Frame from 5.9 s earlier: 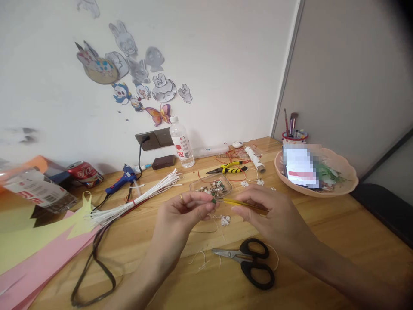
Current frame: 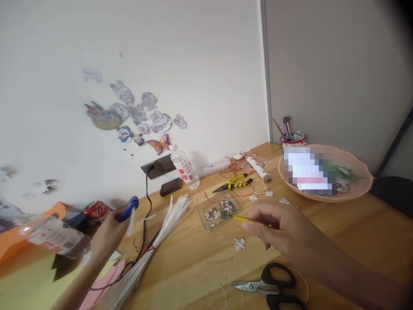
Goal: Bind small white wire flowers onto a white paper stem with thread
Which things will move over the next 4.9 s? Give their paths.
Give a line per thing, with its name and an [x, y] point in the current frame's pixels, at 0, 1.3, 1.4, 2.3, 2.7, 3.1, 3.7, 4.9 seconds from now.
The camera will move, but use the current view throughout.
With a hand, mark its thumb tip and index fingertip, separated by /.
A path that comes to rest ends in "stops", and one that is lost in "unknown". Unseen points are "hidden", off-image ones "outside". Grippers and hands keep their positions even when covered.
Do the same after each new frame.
small white wire flower: [240, 245] [237, 243] [238, 243] [218, 227] [215, 228] [214, 229] [213, 227] [210, 227]
green bead: [224, 215] hidden hidden [226, 222] [223, 225] [222, 226] [222, 226] [219, 227]
blue hot glue gun: [129, 209] [128, 225] stops
left hand: [133, 214]/[126, 215] [237, 248]/[238, 246] [238, 247]/[236, 245] [225, 227]/[227, 230] [225, 231]/[225, 234] [224, 231]/[224, 237] [223, 227]/[223, 232] [224, 228]/[221, 230]
right hand: [245, 223]/[251, 235] [247, 217]/[250, 228] [248, 217]/[252, 230] [257, 222]/[249, 219] [270, 232]/[248, 224] [269, 233]/[248, 226] [265, 229]/[249, 224] [267, 234]/[249, 224]

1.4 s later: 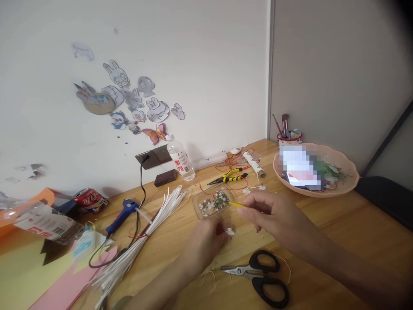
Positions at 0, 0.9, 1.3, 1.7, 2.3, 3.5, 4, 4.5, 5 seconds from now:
yellow tweezers: [244, 207] [247, 213] [245, 217] [241, 217] [240, 216] [241, 217] [250, 211] [247, 215] [245, 216]
small white wire flower: [230, 232] [213, 214] [210, 215] [209, 215] [208, 214] [206, 214] [207, 215] [220, 225] [221, 228]
green bead: hidden [220, 211] [218, 214] [216, 215] [217, 214] [213, 216] [214, 218] [227, 227] hidden
left hand: [230, 236]/[228, 234] [219, 216]/[220, 219] [219, 219]/[219, 222] [218, 219]/[217, 225] [217, 216]/[217, 221] [218, 216]/[215, 218] [221, 219]/[216, 218] [233, 229]/[228, 227] [229, 222]/[227, 228]
right hand: [241, 207]/[245, 219] [250, 212]/[242, 209] [262, 221]/[242, 214] [261, 222]/[242, 215] [258, 218]/[243, 213] [259, 223]/[242, 214] [244, 211]/[243, 213] [234, 223]/[239, 235] [233, 222]/[240, 238]

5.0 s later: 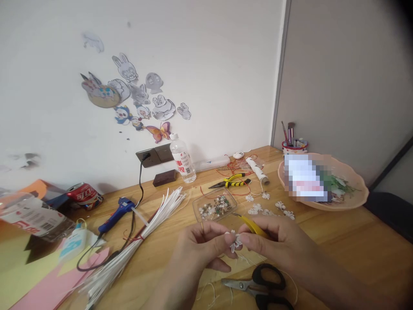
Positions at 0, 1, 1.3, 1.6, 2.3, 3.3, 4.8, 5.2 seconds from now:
yellow tweezers: [254, 226] [256, 229] [257, 230] [261, 236] [256, 234] [260, 237] [257, 240] [260, 239]
small white wire flower: [234, 240] [230, 238] [230, 239] [233, 245] [234, 242] [234, 245] [234, 249] [232, 242]
green bead: hidden hidden [229, 240] [230, 243] [231, 241] [232, 244] [233, 250] [230, 242]
left hand: [238, 233]/[234, 238] [236, 235]/[234, 236] [236, 239]/[236, 239] [236, 244]/[241, 241] [237, 246]/[236, 240] [236, 243]/[233, 238] [233, 245]/[235, 241] [233, 241]/[233, 241]
right hand: [241, 233]/[248, 251] [249, 214]/[247, 235] [249, 233]/[242, 232] [250, 239]/[247, 240] [250, 236]/[248, 241] [251, 240]/[260, 258] [248, 243]/[257, 265] [255, 242]/[248, 239]

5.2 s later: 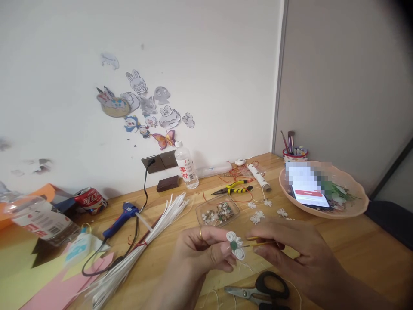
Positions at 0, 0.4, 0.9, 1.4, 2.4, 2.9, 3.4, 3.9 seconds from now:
yellow tweezers: [262, 243] [262, 244] [260, 231] [266, 233] [260, 234] [256, 235] [259, 226] [267, 209]
small white wire flower: [236, 245] [237, 246] [231, 235] [239, 241] [236, 245] [227, 235] [191, 234] hidden
green bead: [234, 245] [235, 245] [230, 235] [239, 241] [236, 245] [225, 235] [190, 234] hidden
left hand: [237, 244]/[237, 245] [241, 251]/[240, 249] [236, 240]/[229, 239] [239, 251]/[240, 240] [246, 254]/[242, 246] [231, 240]/[228, 233] [192, 229]/[194, 229] [208, 217]/[209, 215]
right hand: [257, 246]/[251, 243] [264, 242]/[254, 239] [256, 234]/[246, 225] [249, 237]/[261, 255] [244, 236]/[258, 257] [243, 234]/[257, 254] [245, 230]/[260, 250] [255, 213]/[268, 235]

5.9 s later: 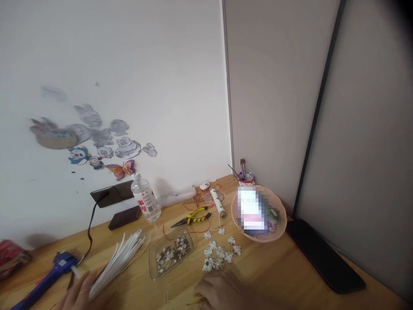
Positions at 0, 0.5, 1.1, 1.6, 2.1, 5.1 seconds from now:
yellow tweezers: [199, 300] [199, 302] [200, 302] [204, 303] [217, 254] hidden
bundle of white paper stems: hidden [104, 277] [71, 287] [49, 291] [142, 270] [93, 281]
right hand: [201, 308]/[197, 299] outside/[194, 301] [205, 304]/[197, 304] [210, 304]/[198, 309] [202, 258]/[200, 263] unknown

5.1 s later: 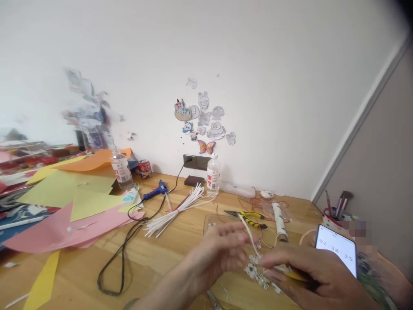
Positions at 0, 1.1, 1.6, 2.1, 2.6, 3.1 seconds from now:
yellow tweezers: hidden [305, 236] [302, 232] [310, 248] [279, 251] [288, 254]
single white paper stem: hidden [209, 203] [238, 213] [237, 231] [224, 224] [229, 230]
left hand: [245, 237]/[250, 226] [195, 196]/[201, 192] [203, 203]/[209, 198] [215, 218]/[217, 211] [218, 220]/[219, 215] [223, 227]/[224, 221]

